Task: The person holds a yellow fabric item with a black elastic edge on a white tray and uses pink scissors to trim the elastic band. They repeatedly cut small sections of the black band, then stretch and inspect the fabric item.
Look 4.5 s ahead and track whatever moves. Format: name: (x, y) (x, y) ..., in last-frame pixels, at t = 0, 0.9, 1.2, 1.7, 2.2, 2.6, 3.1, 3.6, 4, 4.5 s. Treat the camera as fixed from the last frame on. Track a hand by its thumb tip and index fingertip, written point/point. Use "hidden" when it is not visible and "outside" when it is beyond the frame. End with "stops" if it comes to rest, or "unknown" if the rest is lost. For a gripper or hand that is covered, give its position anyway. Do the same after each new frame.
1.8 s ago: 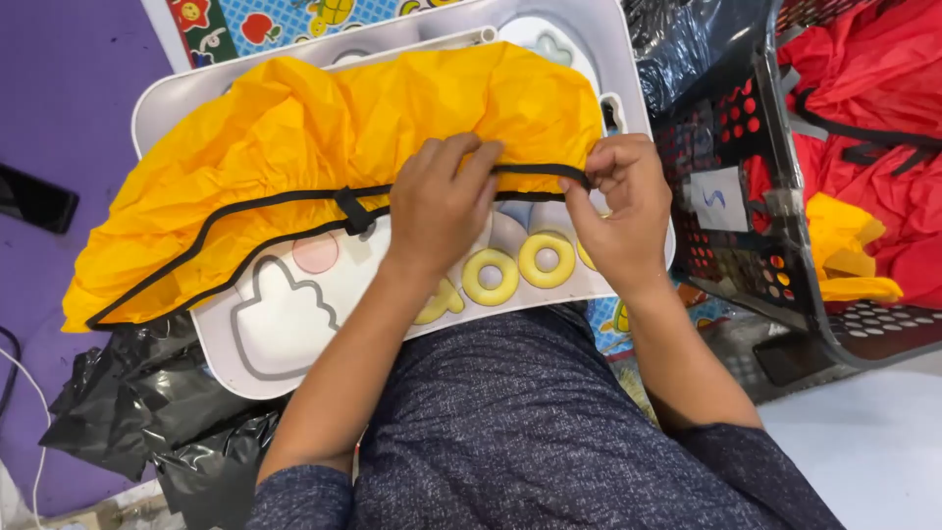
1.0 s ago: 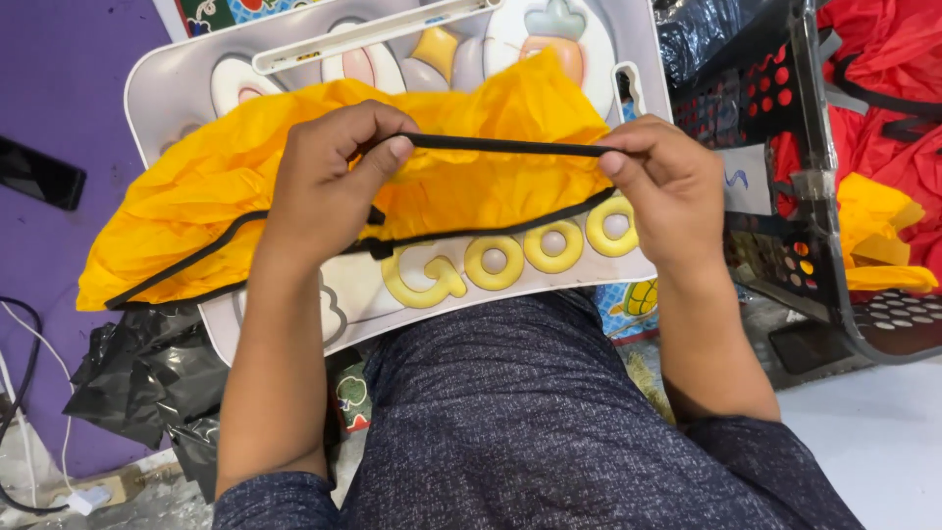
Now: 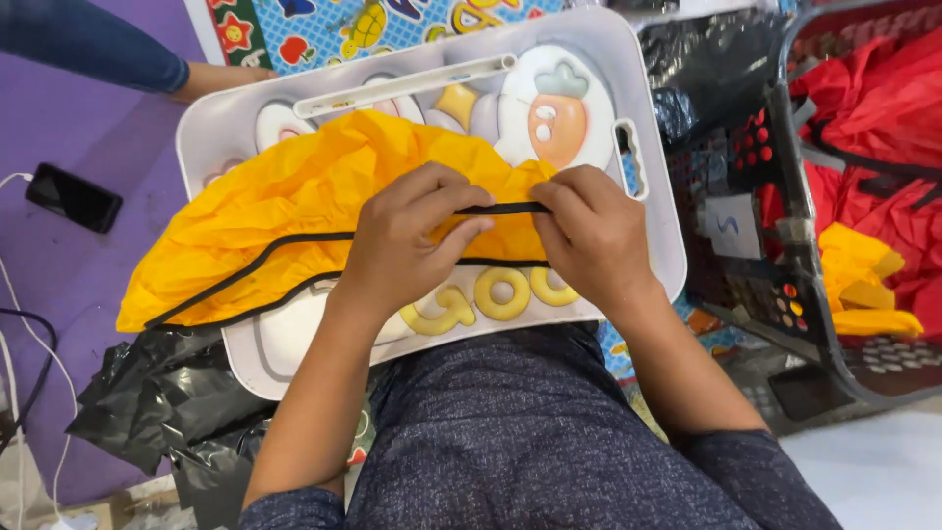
yellow fabric cover with black elastic edge: (339, 199) (361, 182) (320, 198) (314, 212) (316, 220) (322, 233) (385, 220) (399, 168) (440, 165) (404, 188)
left hand: (482, 218)/(489, 205) (362, 184)/(344, 195) (416, 235)/(373, 194) (419, 240)/(425, 200) (403, 215)/(427, 213) (413, 223)/(430, 237) (380, 177)/(382, 169) (291, 156)/(286, 161) (350, 195)/(344, 177) (296, 224)/(273, 188)
right hand: (543, 193)/(533, 189) (646, 171)/(663, 174) (646, 176)/(645, 171) (506, 221)/(515, 193) (486, 211)/(475, 218) (504, 196)/(496, 214) (553, 207)/(556, 156) (654, 208)/(658, 193) (652, 211)/(666, 197) (641, 215)/(660, 200)

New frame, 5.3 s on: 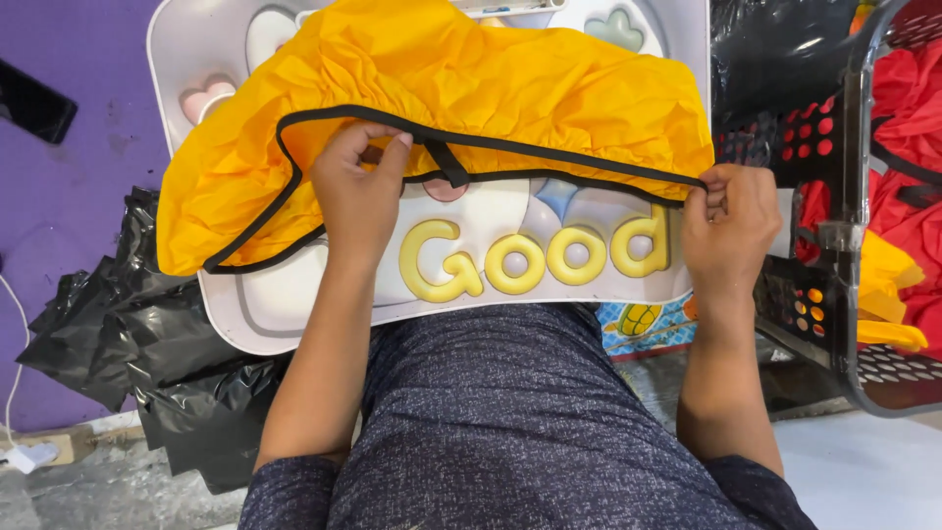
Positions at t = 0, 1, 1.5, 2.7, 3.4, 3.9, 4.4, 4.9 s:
yellow fabric cover with black elastic edge: (419, 110) (392, 108) (367, 132) (412, 156) (429, 155) (407, 159) (411, 162) (411, 167)
left hand: (403, 141)/(400, 136) (359, 195)/(351, 175) (316, 190)/(313, 196) (586, 169)/(563, 201) (534, 174)/(543, 195) (516, 183)/(513, 188) (503, 188)/(485, 187) (513, 198)/(509, 191)
right hand: (703, 193)/(704, 181) (722, 169)/(726, 158) (734, 156)/(736, 148) (692, 217)/(694, 209) (645, 204)/(675, 208) (705, 199)/(696, 223) (723, 193)/(716, 205) (621, 206)/(618, 208)

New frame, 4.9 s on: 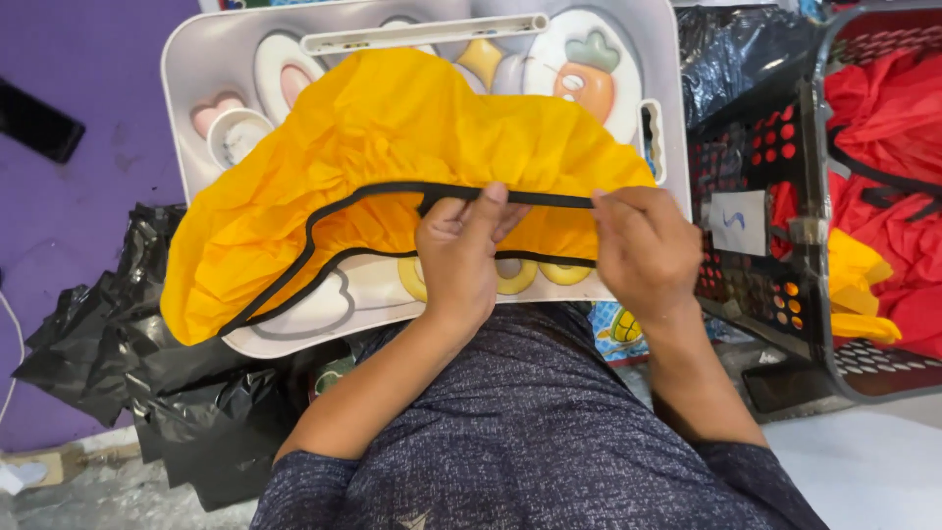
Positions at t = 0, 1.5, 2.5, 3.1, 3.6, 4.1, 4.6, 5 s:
yellow fabric cover with black elastic edge: (397, 169) (397, 170) (547, 140) (502, 143) (475, 161) (447, 168) (432, 173) (426, 169)
pink-handled scissors: hidden hidden hidden hidden hidden hidden (841, 168) (636, 185)
left hand: (495, 195)/(491, 190) (513, 187)/(525, 182) (486, 152)/(468, 114) (518, 162)/(524, 132) (502, 115)/(511, 103) (494, 108)/(474, 81) (504, 100)/(486, 74) (498, 96)/(476, 70)
right hand: (595, 199)/(592, 200) (498, 219)/(548, 180) (841, 161)/(828, 149) (616, 266)/(634, 247) (641, 303)/(655, 298) (720, 332)/(736, 327) (833, 261)/(884, 223) (612, 279)/(643, 219)

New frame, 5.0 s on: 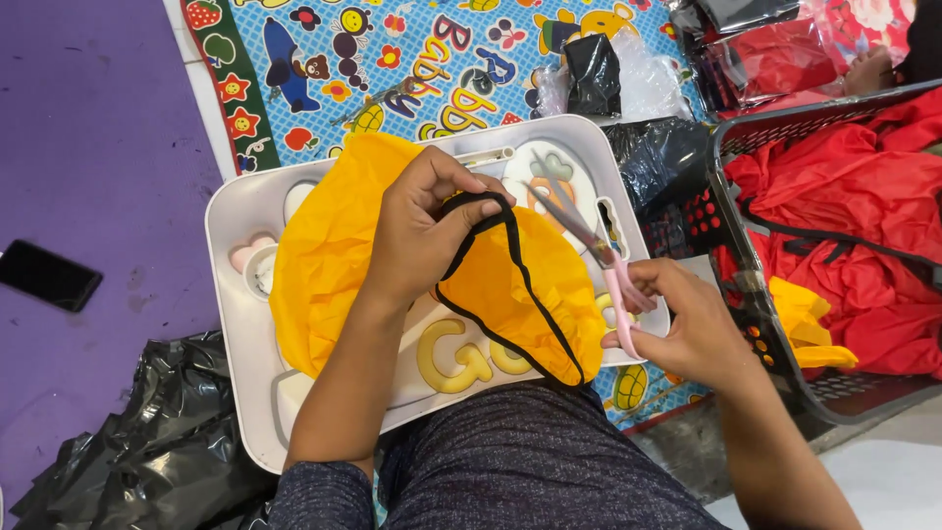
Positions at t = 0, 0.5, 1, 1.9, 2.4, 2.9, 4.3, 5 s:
yellow fabric cover with black elastic edge: (449, 265) (444, 262) (443, 261) (421, 244) (421, 242) (436, 258) (431, 265) (431, 267)
pink-handled scissors: (606, 258) (589, 265) (594, 265) (582, 274) (597, 254) (591, 260) (604, 252) (588, 263)
left hand: (498, 206)/(480, 190) (501, 211)/(481, 200) (496, 212)/(471, 199) (483, 189)/(472, 205) (482, 189)/(465, 201) (472, 188)/(457, 176) (485, 205)/(474, 188) (488, 211)/(475, 191)
right hand: (607, 338)/(619, 283) (614, 327)/(610, 286) (635, 318)/(623, 286) (608, 343)/(603, 301) (606, 330)/(607, 294) (604, 334)/(608, 292) (614, 331)/(617, 289) (614, 328)/(607, 298)

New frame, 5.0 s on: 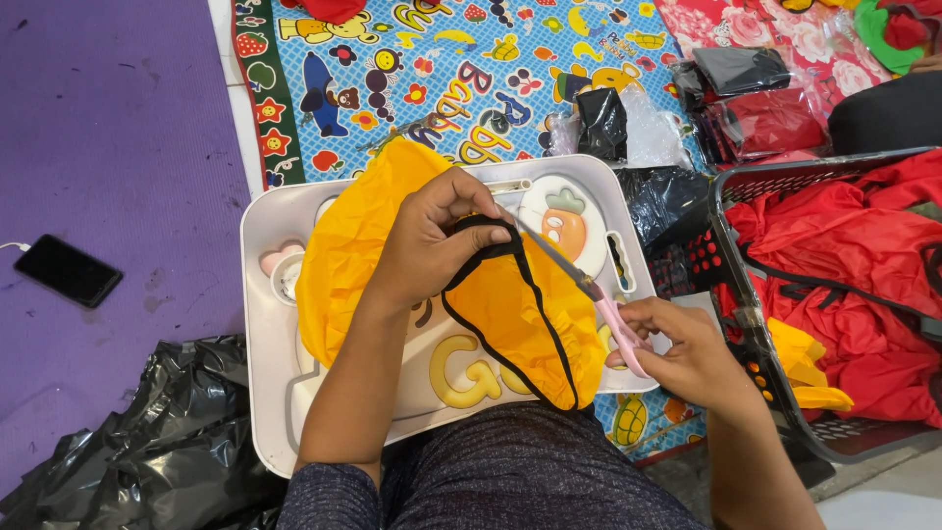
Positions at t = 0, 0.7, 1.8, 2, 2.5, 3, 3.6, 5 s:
left hand: (508, 232)/(497, 214) (505, 233)/(494, 214) (498, 214)/(489, 199) (501, 213)/(486, 187) (510, 221)/(495, 198) (510, 219)/(494, 200) (510, 217)/(498, 204) (512, 222)/(501, 210)
right hand: (617, 353)/(611, 323) (609, 365)/(606, 326) (598, 354)/(610, 311) (605, 349)/(617, 307) (609, 337)/(611, 298) (605, 349)/(611, 305) (615, 343)/(609, 300) (606, 351)/(609, 310)

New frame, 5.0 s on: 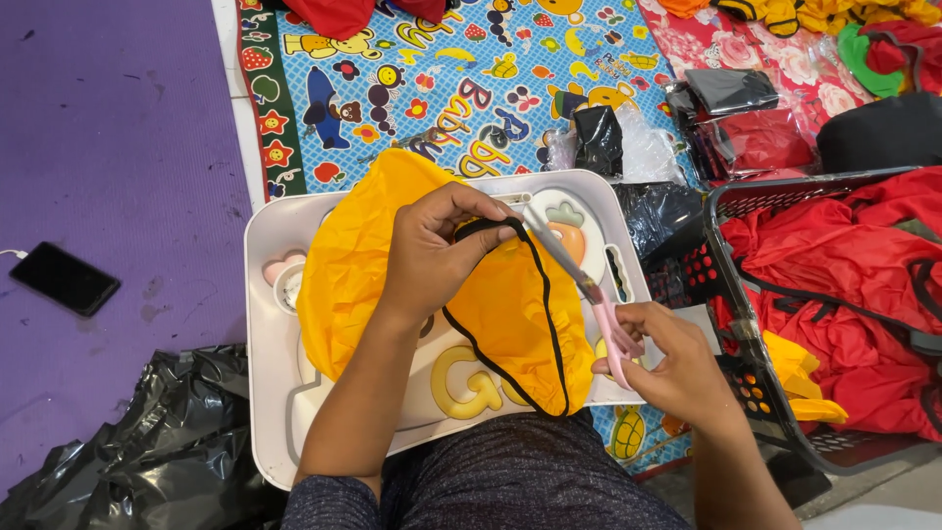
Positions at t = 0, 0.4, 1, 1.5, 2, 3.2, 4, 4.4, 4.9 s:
yellow fabric cover with black elastic edge: (453, 287) (450, 280) (453, 279) (454, 280) (463, 278) (470, 243) (471, 272) stops
pink-handled scissors: (593, 291) (591, 293) (593, 295) (636, 285) (680, 290) hidden hidden hidden hidden
left hand: (512, 232)/(502, 221) (514, 232)/(501, 221) (517, 233)/(503, 224) (508, 231)/(507, 214) (490, 231)/(493, 221) (542, 300)/(556, 248) (516, 253)/(510, 245) (517, 255)/(512, 250) (506, 245)/(511, 239)
right hand: (602, 361)/(606, 320) (616, 358)/(610, 317) (617, 360)/(610, 319) (638, 334)/(637, 305) (680, 316)/(682, 311) (635, 342)/(632, 341) (642, 362)/(638, 357) (642, 353)/(638, 347) (646, 354)/(640, 345)

